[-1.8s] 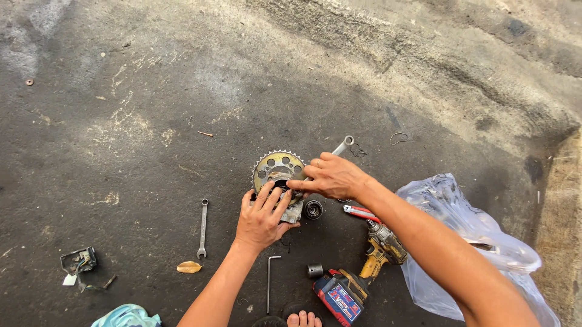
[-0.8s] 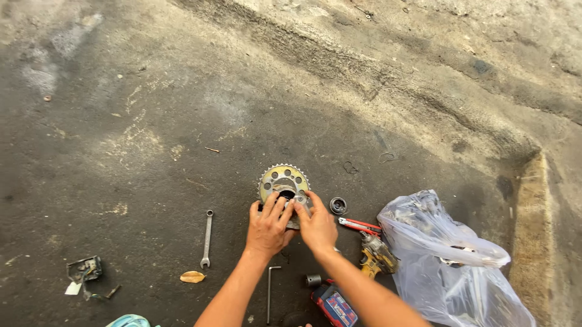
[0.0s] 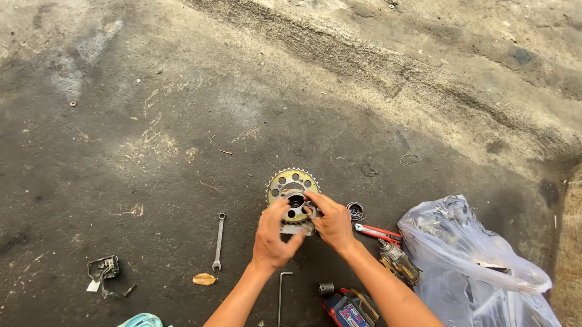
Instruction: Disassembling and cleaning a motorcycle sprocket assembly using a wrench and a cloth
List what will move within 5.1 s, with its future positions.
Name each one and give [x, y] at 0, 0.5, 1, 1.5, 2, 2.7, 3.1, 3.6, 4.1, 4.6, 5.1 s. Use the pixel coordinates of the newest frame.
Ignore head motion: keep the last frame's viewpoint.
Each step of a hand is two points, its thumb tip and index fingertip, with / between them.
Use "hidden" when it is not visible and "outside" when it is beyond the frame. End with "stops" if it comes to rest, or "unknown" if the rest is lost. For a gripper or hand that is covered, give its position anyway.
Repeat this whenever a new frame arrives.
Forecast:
cylinder head with sprocket: [293, 200] [291, 204] [275, 227] [290, 223] [304, 219] [293, 201] [299, 205] [306, 210] [303, 214] [286, 212] [266, 218]
silver combination wrench: [316, 213] [316, 210] [316, 218] [329, 208] [331, 208] [336, 200] [339, 196] [342, 199] [337, 205] [330, 202] hidden
left hand: [305, 229]/[289, 206] [276, 199]/[277, 198] [260, 238]/[265, 235] [281, 236]/[280, 219] [303, 227]/[294, 216] [289, 206]/[279, 210] [294, 208]/[282, 204] [303, 213]/[291, 207] [292, 209]/[285, 216] [274, 216]/[281, 224] [247, 223]/[257, 228]
right hand: [307, 208]/[303, 195] [303, 210]/[305, 195] [302, 223]/[290, 207] [304, 212]/[311, 206] [320, 208]/[334, 218] [311, 194]/[303, 164] [323, 195]/[313, 176] [322, 198]/[325, 196] [314, 200]/[324, 204] [306, 205]/[309, 198] [279, 253]/[299, 196]

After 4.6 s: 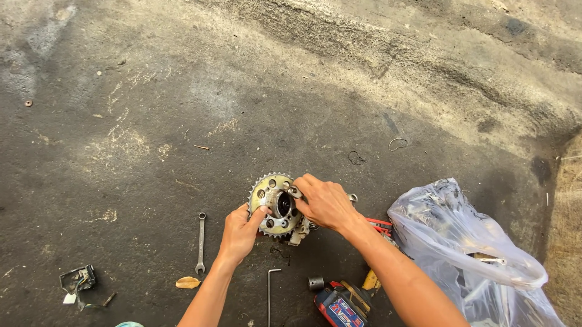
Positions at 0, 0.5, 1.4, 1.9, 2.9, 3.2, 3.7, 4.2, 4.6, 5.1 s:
cylinder head with sprocket: [277, 207] [256, 215] [259, 217] [262, 216] [272, 223] [277, 222] [271, 219] [263, 212] stops
silver combination wrench: [323, 195] hidden hidden hidden [302, 213] [322, 209] [311, 208] [321, 187] [330, 174] [329, 178]
silver combination wrench: [201, 243] [201, 243] [201, 243] [201, 243] [201, 243] [201, 243] [201, 243] [207, 236] [211, 233] [227, 205]
left hand: [265, 212]/[273, 219] [238, 219]/[249, 224] [229, 209]/[238, 201] [230, 195]/[237, 203] [256, 211]/[260, 212] [265, 210]/[269, 211] [259, 201]/[264, 202] [242, 191]/[245, 194] [212, 240]/[203, 241] [218, 205]/[219, 203]
right hand: [298, 199]/[301, 191] [272, 249]/[292, 189] [278, 249]/[289, 187] [280, 250]/[289, 192] [289, 213]/[282, 202] [297, 212]/[289, 190] [294, 206]/[277, 179] [306, 196]/[316, 175] [321, 187]/[323, 171] [282, 203]/[281, 185]

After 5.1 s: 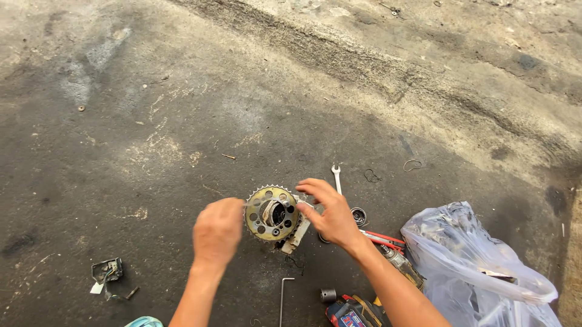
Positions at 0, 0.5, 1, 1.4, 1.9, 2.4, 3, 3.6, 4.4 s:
cylinder head with sprocket: [276, 216] [276, 216] [273, 205] [276, 199] [278, 199] [282, 202] [278, 202] [227, 215] [227, 226]
silver combination wrench: [247, 204] [323, 202] [311, 196] [320, 207] [313, 227] [288, 234] [288, 262] [301, 242] [269, 232]
left hand: [237, 206]/[238, 204] [278, 221]/[240, 194] [257, 193]/[245, 186] [279, 221]/[232, 195] [296, 235]/[278, 196] [281, 226]/[283, 200] [269, 183]/[270, 186] [245, 226]/[237, 221] [235, 204]/[230, 207]
right hand: [298, 206]/[298, 189] [330, 204]/[327, 200] [313, 197]/[312, 193] [325, 213]/[321, 198] [335, 256]/[332, 248] [278, 274]/[288, 260] [288, 291]/[284, 277] [299, 256]/[294, 251] [284, 229]/[282, 221]

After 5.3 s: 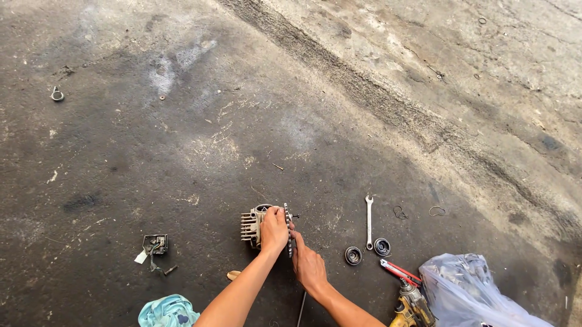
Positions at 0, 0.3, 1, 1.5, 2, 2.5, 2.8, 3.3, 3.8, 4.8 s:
cylinder head with sprocket: [266, 227] [262, 226] [259, 218] [260, 224] [258, 219] [262, 222] [258, 221] [261, 221] [262, 221] [252, 214]
silver combination wrench: [294, 243] [294, 235] hidden hidden hidden hidden hidden [298, 209] [297, 216] [292, 214]
light blue patterned cloth: [167, 312] [167, 312] [167, 312] outside [258, 244] [250, 254] [251, 250] [257, 248] [259, 246] [252, 240]
left hand: [280, 210]/[283, 213] [278, 208]/[283, 213] [271, 221]/[278, 218] [200, 322]/[172, 299] [252, 255]/[250, 239] [290, 235]/[278, 221] [287, 235]/[271, 222] [287, 238]/[272, 223] [285, 240]/[286, 226] [259, 248]/[268, 239]
right hand: [298, 252]/[295, 234] [294, 258]/[292, 242] [273, 236]/[273, 225] [281, 235]/[279, 219] [284, 239]/[286, 228] [284, 225]/[280, 212] [293, 206]/[289, 191] [303, 171]/[300, 166] [301, 209]/[313, 215] [293, 213]/[302, 203]

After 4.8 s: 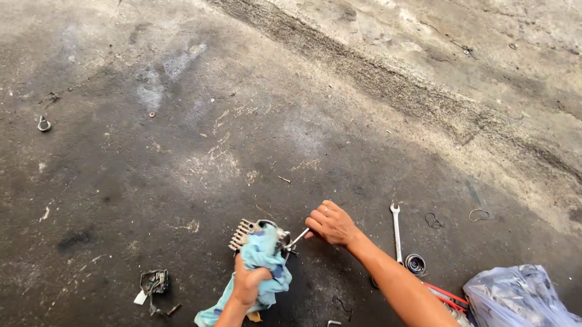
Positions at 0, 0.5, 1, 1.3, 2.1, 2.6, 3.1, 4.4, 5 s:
cylinder head with sprocket: [257, 239] [252, 236] [249, 226] [252, 222] [245, 233] [247, 230] [252, 231] [280, 254] [275, 253]
silver combination wrench: [302, 235] [300, 254] [296, 263] [290, 251] [269, 213] [282, 223] [282, 239] [303, 282] [308, 280]
light blue patterned cloth: [258, 268] [253, 257] [258, 245] [260, 239] [201, 241] [188, 222] [190, 228] [277, 296] [271, 285]
left hand: [267, 276]/[276, 265] [266, 268]/[274, 254] [266, 256]/[268, 250] [269, 245]/[272, 238] [224, 214]/[197, 211] [243, 218]/[210, 204] [247, 220]/[217, 209] [307, 268]/[299, 253] [302, 272]/[296, 257]
right hand: [302, 234]/[312, 222] [292, 258]/[310, 252] [290, 267]/[304, 272] [290, 266]/[305, 279] [267, 218]/[295, 214] [278, 227]/[305, 233] [284, 242]/[299, 270] [303, 302]/[296, 316] [312, 288]/[309, 274]

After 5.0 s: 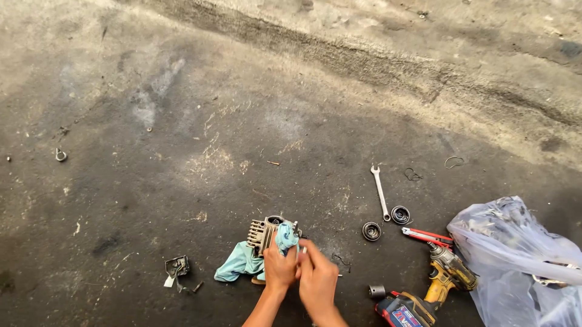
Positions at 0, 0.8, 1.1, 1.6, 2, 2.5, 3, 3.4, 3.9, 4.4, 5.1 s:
cylinder head with sprocket: [269, 234] [270, 226] [269, 230] [268, 231] [268, 231] [265, 228] [268, 233] [317, 263] [300, 228] [312, 227] [313, 235]
silver combination wrench: [298, 250] [314, 218] [310, 231] [309, 227] [308, 224] [334, 212] [340, 233] [375, 268] [359, 255] [325, 216] [324, 213]
light blue patterned cloth: [256, 254] [261, 249] [260, 253] [260, 254] [260, 255] [260, 252] [262, 261] [300, 297] [304, 250] [317, 248] [316, 256]
left hand: [296, 246]/[290, 235] [292, 242]/[291, 232] [286, 239]/[289, 227] [289, 242]/[286, 227] [291, 245]/[291, 232] [284, 242]/[285, 233] [299, 255]/[288, 233] [299, 253]/[297, 249] [271, 231]/[273, 224] [284, 228]/[288, 228] [292, 231]/[290, 234]
right hand: [303, 257]/[298, 244] [330, 194]/[323, 198] [321, 227]/[321, 222] [295, 260]/[296, 250] [317, 207]/[315, 208] [363, 185]/[352, 194] [363, 245]/[361, 228] [402, 288]/[381, 278] [375, 251]/[382, 253] [334, 216]/[339, 212] [331, 210]/[338, 205]

